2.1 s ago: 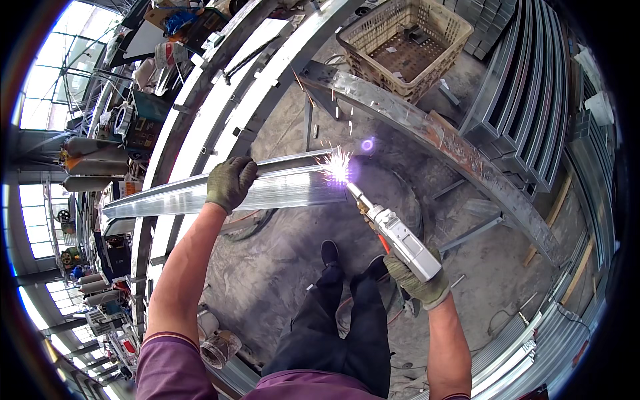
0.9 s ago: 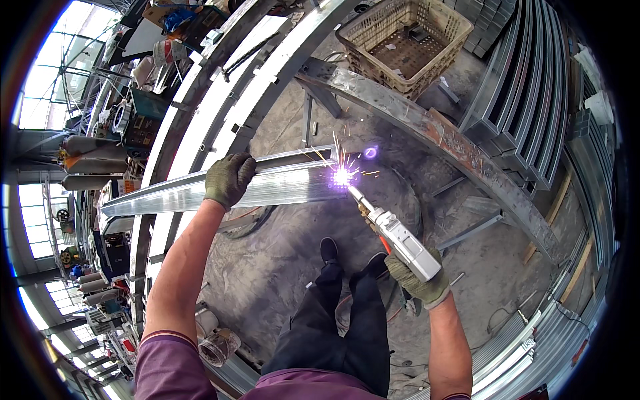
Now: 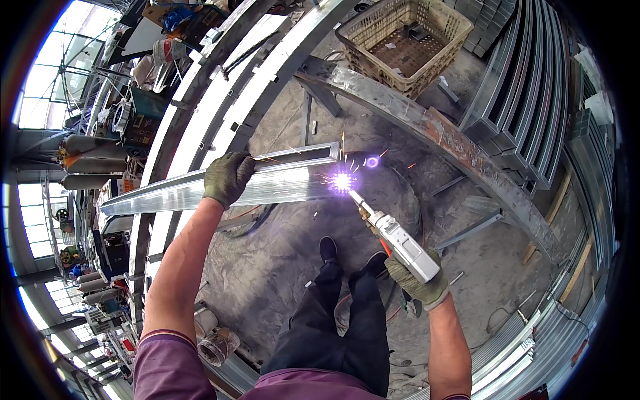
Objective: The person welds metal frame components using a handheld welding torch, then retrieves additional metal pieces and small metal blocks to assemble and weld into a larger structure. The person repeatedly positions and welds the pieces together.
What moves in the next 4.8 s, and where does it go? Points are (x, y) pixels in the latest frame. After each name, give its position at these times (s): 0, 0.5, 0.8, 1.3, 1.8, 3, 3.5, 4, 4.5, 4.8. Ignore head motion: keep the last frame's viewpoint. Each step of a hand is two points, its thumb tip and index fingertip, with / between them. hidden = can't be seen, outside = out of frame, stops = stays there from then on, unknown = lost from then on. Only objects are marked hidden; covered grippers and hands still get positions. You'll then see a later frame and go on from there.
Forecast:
handheld laser welding torch: (400, 242) (400, 243) (399, 245) (399, 247) (398, 249) (388, 281) (458, 256) (457, 157) (478, 96) (461, 107)
long slotted welded steel frame: (225, 184) (225, 185) (226, 184) (226, 184) (227, 184) (210, 187) (201, 189) (195, 187) (191, 183) (182, 188)
left hand: (252, 159)/(249, 158) (251, 159)/(248, 159) (253, 159)/(249, 158) (253, 159)/(249, 160) (253, 158)/(249, 159) (260, 158)/(256, 161) (279, 158)/(267, 157) (270, 169)/(259, 167) (267, 179)/(259, 170) (265, 183)/(256, 174)
right hand: (387, 268)/(391, 254) (388, 271)/(391, 257) (389, 272)/(391, 257) (388, 274)/(391, 258) (388, 275)/(391, 259) (383, 294)/(393, 288) (435, 271)/(447, 267) (434, 182)/(443, 184) (461, 109)/(470, 116) (450, 125)/(456, 129)

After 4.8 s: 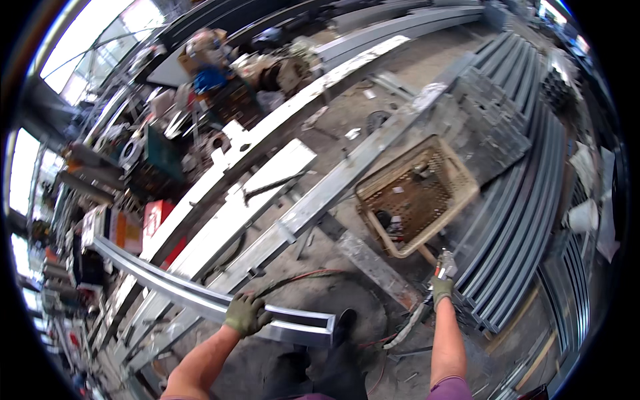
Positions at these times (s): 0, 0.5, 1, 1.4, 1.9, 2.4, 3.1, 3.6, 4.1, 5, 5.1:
handheld laser welding torch: (446, 264) (456, 272) (447, 272) stops
long slotted welded steel frame: (200, 298) (206, 295) (207, 296) (177, 285) (201, 300) (209, 312) (224, 325) (229, 340) (254, 367) outside outside
left hand: (271, 315)/(264, 304) (278, 310)/(268, 303) (279, 316)/(277, 298) (239, 316)/(239, 298) (160, 276)/(160, 276) (162, 268)/(170, 275) (168, 272)/(176, 276) (173, 290)/(184, 292) (199, 311)/(207, 312) outside outside
right hand: (432, 276)/(436, 277) (447, 290)/(449, 293) (417, 334)/(425, 329) (257, 323)/(265, 307) (255, 333)/(271, 328) (254, 354)/(267, 350) (253, 360)/(262, 357) (287, 388)/(294, 386) outside outside outside

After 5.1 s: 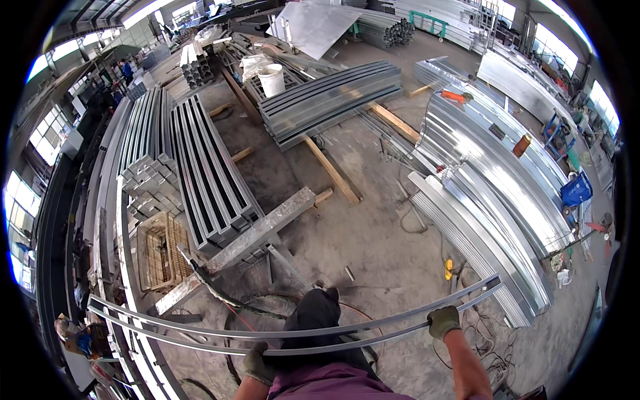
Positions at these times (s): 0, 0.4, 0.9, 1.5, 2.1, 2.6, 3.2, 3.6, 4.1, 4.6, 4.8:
long slotted welded steel frame: (320, 341) (336, 287) (350, 200) (352, 137) (349, 111) (346, 92) (353, 95) (344, 102) (338, 116) (330, 109) (330, 109)
left hand: (263, 344)/(267, 341) (275, 307)/(282, 306) (284, 235)/(289, 231) (314, 134)/(315, 139) (319, 139)/(321, 141) (319, 111)/(321, 115) (340, 112)/(339, 115) (343, 113)/(343, 117) (334, 121)/(336, 123) (334, 120)/(334, 128) (339, 128)/(340, 137)
right hand: (431, 325)/(430, 323) (431, 277)/(428, 275) (397, 195)/(396, 200) (370, 153)/(368, 157) (387, 117)/(387, 120) (368, 101)/(368, 103) (375, 104)/(374, 106) (379, 99)/(380, 103) (372, 107)/(374, 112) (358, 114)/(358, 117) (357, 111)/(358, 113)

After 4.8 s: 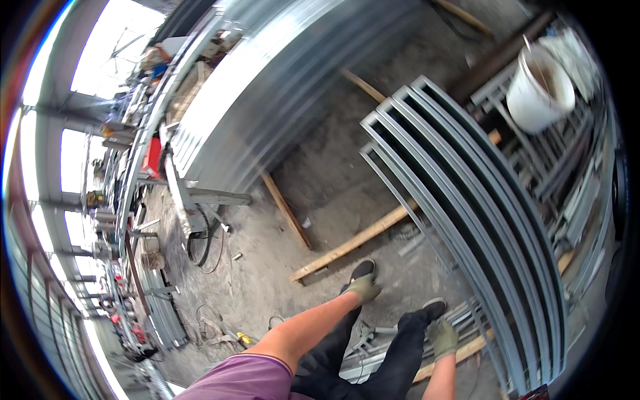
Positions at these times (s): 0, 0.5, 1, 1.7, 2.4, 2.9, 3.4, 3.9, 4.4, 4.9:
long galvanized steel channel: hidden (253, 360) (253, 360) (253, 360) (253, 360) (253, 360) (263, 350) (259, 349) (256, 350) (247, 347)
left hand: (382, 285)/(374, 280) (271, 366)/(275, 368) (357, 387)/(364, 388) (288, 381)/(302, 375) (306, 379)/(309, 367) (319, 355)/(334, 339) (306, 342)/(314, 338) (295, 342)/(301, 339) (294, 345)/(300, 342) (276, 351)/(281, 346)
right hand: (445, 318)/(439, 319) (457, 294)/(459, 287) (411, 216)/(414, 213) (280, 264)/(287, 260) (229, 275)/(235, 271) (225, 311)/(223, 308) (215, 312)/(214, 311) (214, 311)/(215, 310) (215, 314)/(216, 314) (246, 344)/(253, 337)

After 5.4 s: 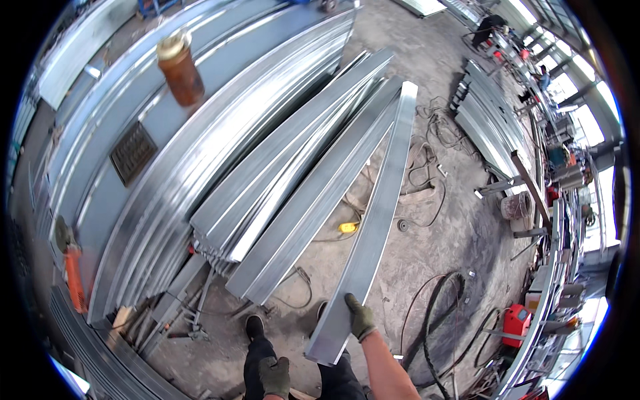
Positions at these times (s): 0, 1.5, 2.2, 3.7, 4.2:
long galvanized steel channel: (378, 225) (491, 197) (473, 263) (518, 296) (528, 281)
long galvanized steel channel: (322, 200) (374, 166) (368, 262) (483, 284) (502, 268)
left hand: (281, 358)/(279, 354) (417, 175)/(410, 194) (412, 194)/(411, 217) (511, 258)/(514, 268) (528, 270)/(529, 280)
right hand: (349, 295)/(343, 298) (436, 326)/(421, 332) (438, 385)/(428, 394) (481, 394)/(480, 396) (484, 375)/(486, 377)

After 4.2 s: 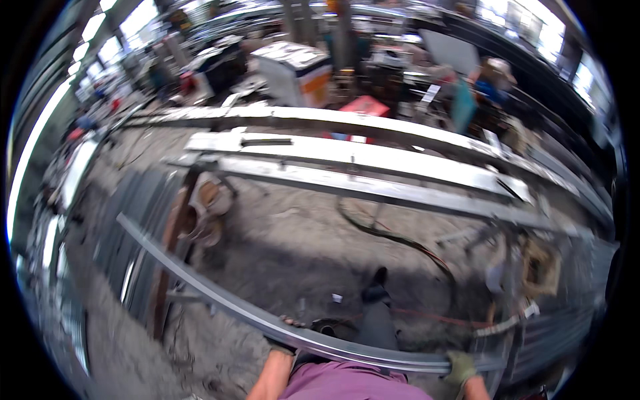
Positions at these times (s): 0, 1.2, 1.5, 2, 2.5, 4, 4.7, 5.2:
long galvanized steel channel: (285, 330) (332, 211) (327, 197) (331, 195) (330, 191) (393, 196) (335, 178) (335, 178)
long galvanized steel channel: (282, 337) (329, 220) (325, 209) (328, 205) (322, 210) (343, 232) (331, 210) (325, 205)
left hand: (267, 321)/(282, 318) (330, 219)/(343, 215) (317, 213)/(340, 207) (327, 211)/(348, 202) (326, 215)/(341, 203) (321, 213)/(320, 218) (334, 210)/(341, 206) (330, 202)/(343, 210)
right hand: (440, 377)/(447, 357) (439, 249)/(434, 240) (441, 232)/(436, 226) (407, 207)/(403, 208) (415, 208)/(408, 205) (413, 200)/(413, 198) (425, 204)/(425, 208) (421, 200)/(423, 208)

